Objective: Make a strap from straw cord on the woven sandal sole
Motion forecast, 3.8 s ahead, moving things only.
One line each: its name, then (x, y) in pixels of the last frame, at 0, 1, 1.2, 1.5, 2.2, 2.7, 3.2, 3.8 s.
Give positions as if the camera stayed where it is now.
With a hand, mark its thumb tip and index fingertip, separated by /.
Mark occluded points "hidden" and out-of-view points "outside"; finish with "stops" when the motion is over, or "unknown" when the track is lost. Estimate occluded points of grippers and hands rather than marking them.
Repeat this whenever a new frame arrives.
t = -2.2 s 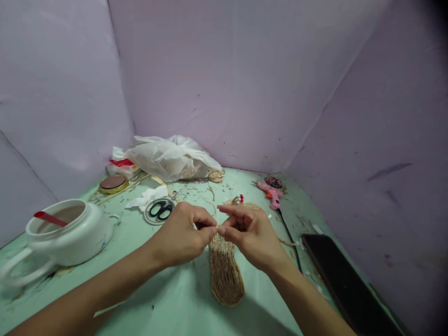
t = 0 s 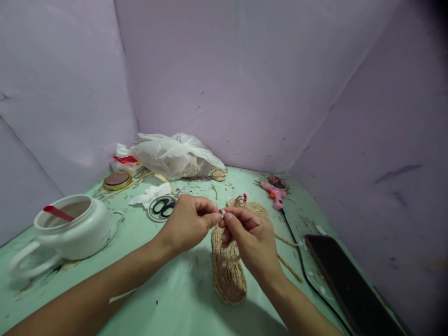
straw cord with white-taped ends: (223, 215) (243, 273) (244, 276) (253, 267) (249, 263) (249, 261) (258, 264) (253, 259)
left hand: (220, 217)/(219, 225) (225, 216)/(223, 220) (225, 217)/(221, 221) (227, 217)/(217, 216) (217, 218)/(217, 219) (221, 215)/(222, 210) (221, 225)/(220, 225) (226, 219)/(220, 225)
right hand: (225, 213)/(221, 214) (225, 214)/(223, 211) (221, 216)/(222, 215) (225, 221)/(226, 221) (218, 233)/(222, 231) (217, 223)/(222, 226) (223, 233)/(222, 240) (226, 235)/(222, 242)

